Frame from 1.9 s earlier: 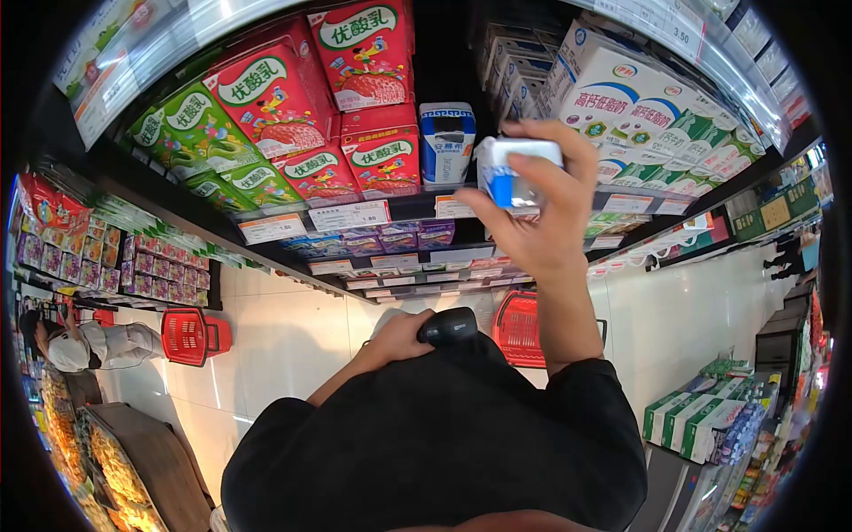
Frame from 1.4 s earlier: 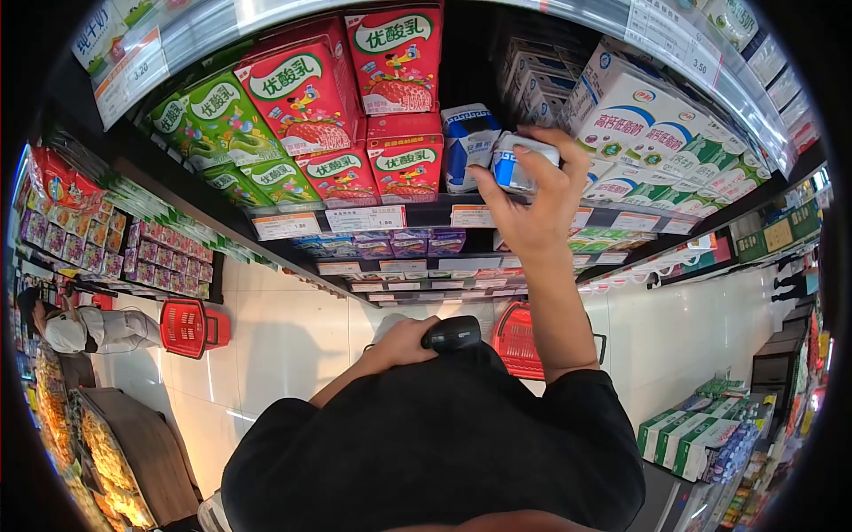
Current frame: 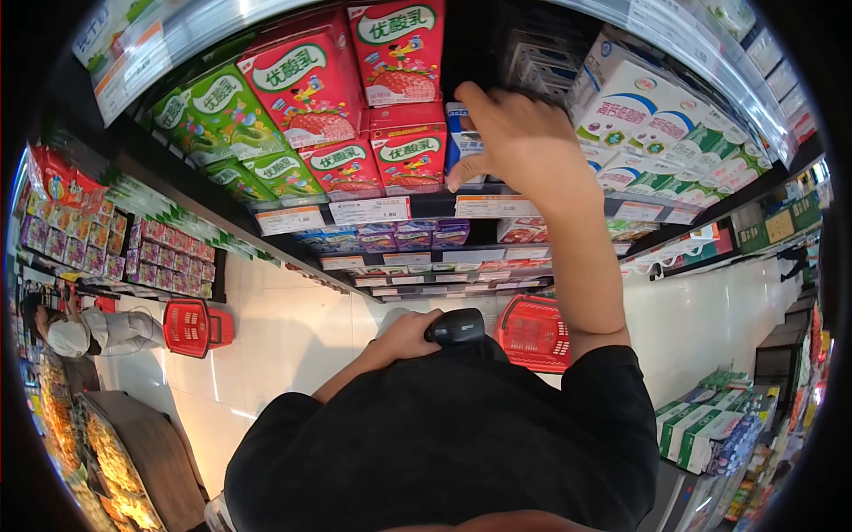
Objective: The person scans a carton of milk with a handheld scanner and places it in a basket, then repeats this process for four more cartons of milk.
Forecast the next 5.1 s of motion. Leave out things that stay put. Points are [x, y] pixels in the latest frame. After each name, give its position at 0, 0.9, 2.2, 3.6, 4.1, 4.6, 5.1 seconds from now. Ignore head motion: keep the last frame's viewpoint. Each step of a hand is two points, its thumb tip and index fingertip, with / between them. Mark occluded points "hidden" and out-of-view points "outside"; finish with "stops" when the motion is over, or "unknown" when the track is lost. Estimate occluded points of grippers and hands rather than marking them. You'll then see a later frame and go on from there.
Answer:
white low-fat milk carton: [619, 98] [635, 103] [508, 294] [501, 299] stops
right hand: [454, 182]/[473, 107] [583, 102]/[666, 101] [522, 286]/[504, 282] [498, 289]/[524, 290] stops

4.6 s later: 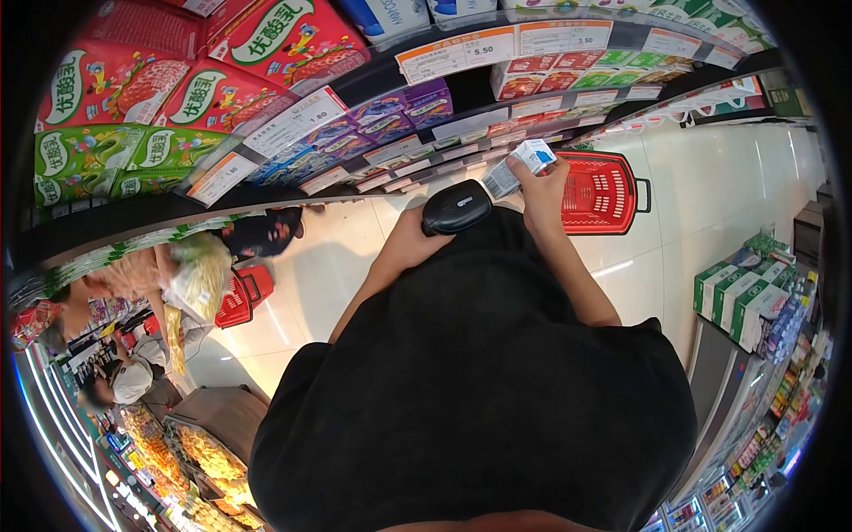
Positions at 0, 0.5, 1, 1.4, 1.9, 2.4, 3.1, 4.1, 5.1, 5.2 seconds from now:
black handheld barcode scanner: [455, 209] [453, 208] [454, 210] [471, 215] [457, 214] [469, 214] [467, 211] [445, 219] [402, 220] [391, 222]
white low-fat milk carton: [519, 168] [518, 166] [519, 174] [493, 168] [605, 132] hidden hidden hidden hidden hidden
left hand: [453, 234]/[448, 209] [452, 234]/[447, 209] [450, 238]/[449, 213] [461, 247]/[470, 187] [452, 245]/[456, 217] [460, 241]/[466, 211] [455, 239]/[460, 207] [438, 245]/[433, 217] [389, 249]/[392, 216] [383, 253]/[385, 220]
right hand: [511, 159]/[541, 153] [511, 159]/[541, 150] [539, 154]/[506, 147] [519, 148]/[480, 152] [647, 112]/[587, 75] unknown

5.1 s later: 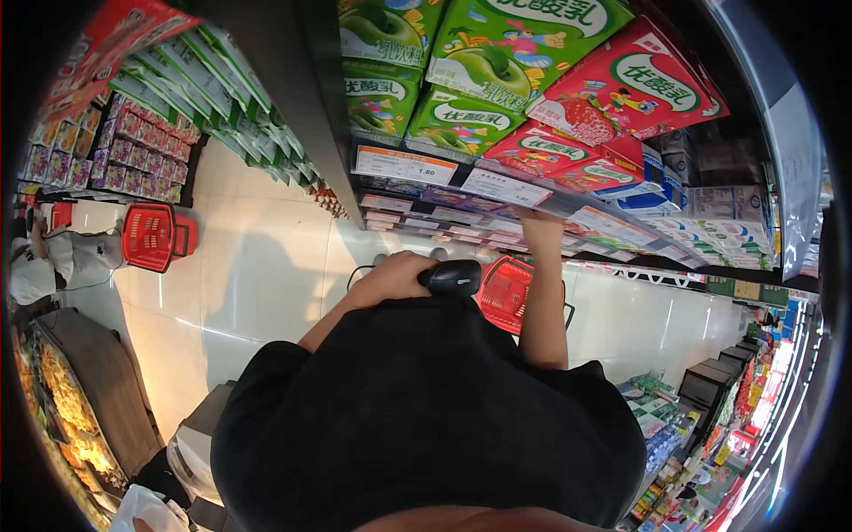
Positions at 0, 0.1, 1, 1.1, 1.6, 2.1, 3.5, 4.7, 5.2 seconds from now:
black handheld barcode scanner: [450, 278] [442, 275] [485, 252] [477, 245] [469, 275] [436, 285] stops
purple milk drink carton: hidden hidden [562, 278] [564, 277] [525, 253] [520, 258] [526, 240] [527, 203] hidden
left hand: [429, 295]/[440, 270] [425, 297]/[434, 270] [470, 268]/[490, 263] [468, 265]/[487, 258] [466, 300]/[457, 275] [414, 303]/[419, 253] [416, 304]/[413, 278] stops
right hand: [508, 205]/[523, 184] [518, 206]/[529, 187] [587, 275]/[529, 259] [590, 278]/[534, 259] [518, 253]/[531, 240] [513, 258]/[538, 243] [525, 241]/[552, 227] [531, 189]/[542, 170] [519, 213]/[536, 191]

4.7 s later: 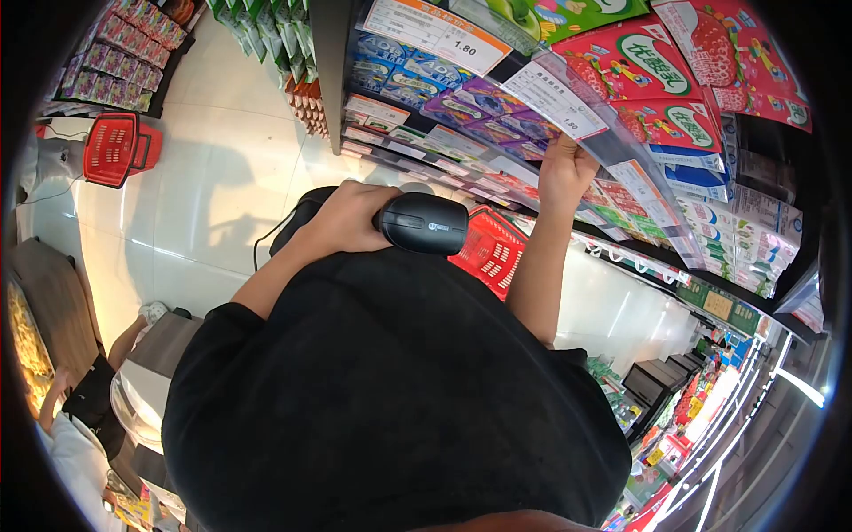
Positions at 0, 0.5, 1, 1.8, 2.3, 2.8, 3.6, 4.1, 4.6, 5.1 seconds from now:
black handheld barcode scanner: [422, 223] [422, 219] [421, 216] [425, 211] [424, 198] [420, 185] stops
purple milk drink carton: hidden [537, 149] [535, 148] [533, 158] [496, 204] [500, 180] [506, 187] stops
left hand: [398, 240]/[405, 200] [396, 235]/[402, 195] [397, 233]/[403, 194] [395, 225]/[403, 190] [401, 212]/[405, 179] [394, 198]/[403, 166] [399, 211]/[397, 179] stops
right hand: [564, 127]/[580, 111] [539, 152]/[564, 133] [521, 146]/[552, 130] [524, 158]/[555, 146] [529, 189]/[498, 174] [502, 178]/[493, 167] [492, 184]/[529, 177] [488, 182]/[523, 178] stops

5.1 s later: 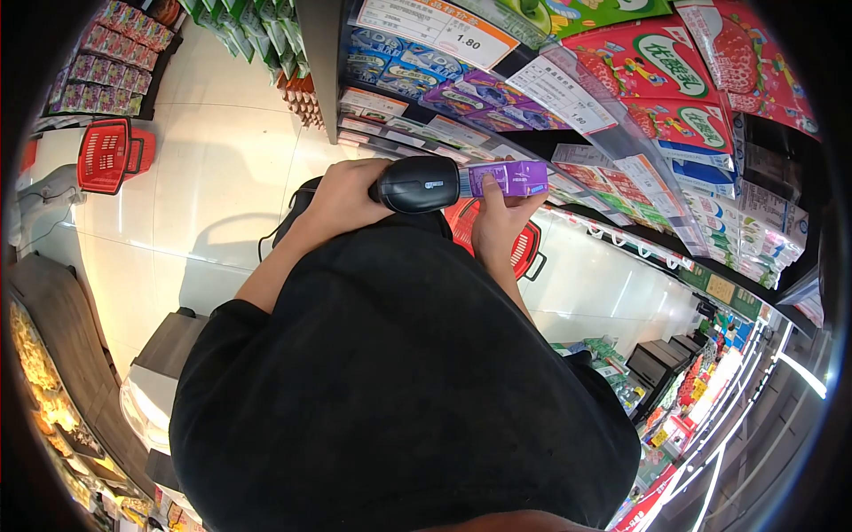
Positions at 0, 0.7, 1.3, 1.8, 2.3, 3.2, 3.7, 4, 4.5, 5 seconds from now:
purple milk drink carton: [506, 180] [506, 180] [506, 179] [518, 194] [504, 198] [512, 183] [506, 180] [502, 175] [550, 144] [542, 136]
right hand: [488, 176]/[525, 169] [488, 177]/[525, 168] [491, 177]/[526, 169] [545, 180]/[502, 145] [535, 189]/[486, 158] [499, 181]/[549, 169] [491, 180]/[541, 166] [500, 175]/[539, 160] [535, 135]/[583, 133] [528, 147]/[563, 119]

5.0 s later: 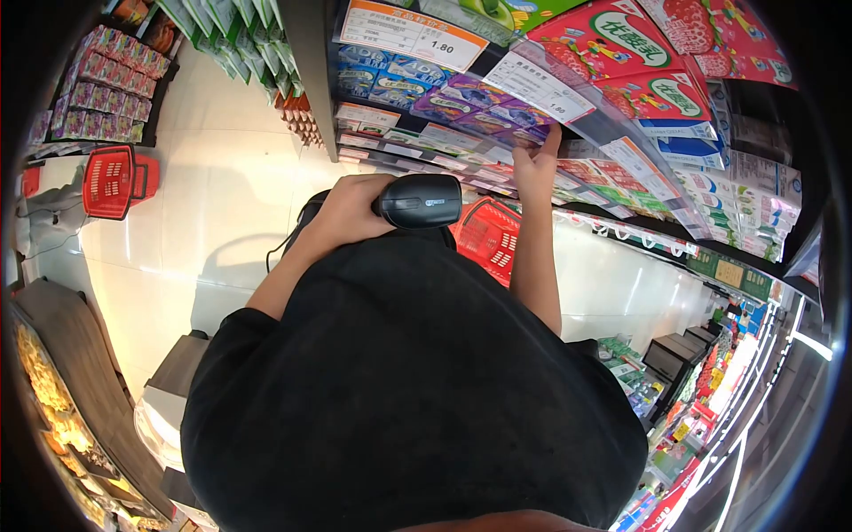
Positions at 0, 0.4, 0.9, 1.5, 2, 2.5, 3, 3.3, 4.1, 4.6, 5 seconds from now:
purple milk drink carton: hidden hidden hidden hidden hidden hidden hidden [526, 136] [534, 137] [554, 172] [500, 197]
right hand: [520, 146]/[551, 116] [555, 137]/[582, 109] [553, 106]/[554, 97] [565, 119]/[564, 97] [565, 114]/[577, 93] [531, 117]/[543, 104] [524, 132]/[543, 108] [511, 140]/[538, 115] [516, 136]/[552, 117] [559, 174]/[580, 167] [513, 187]/[500, 179]

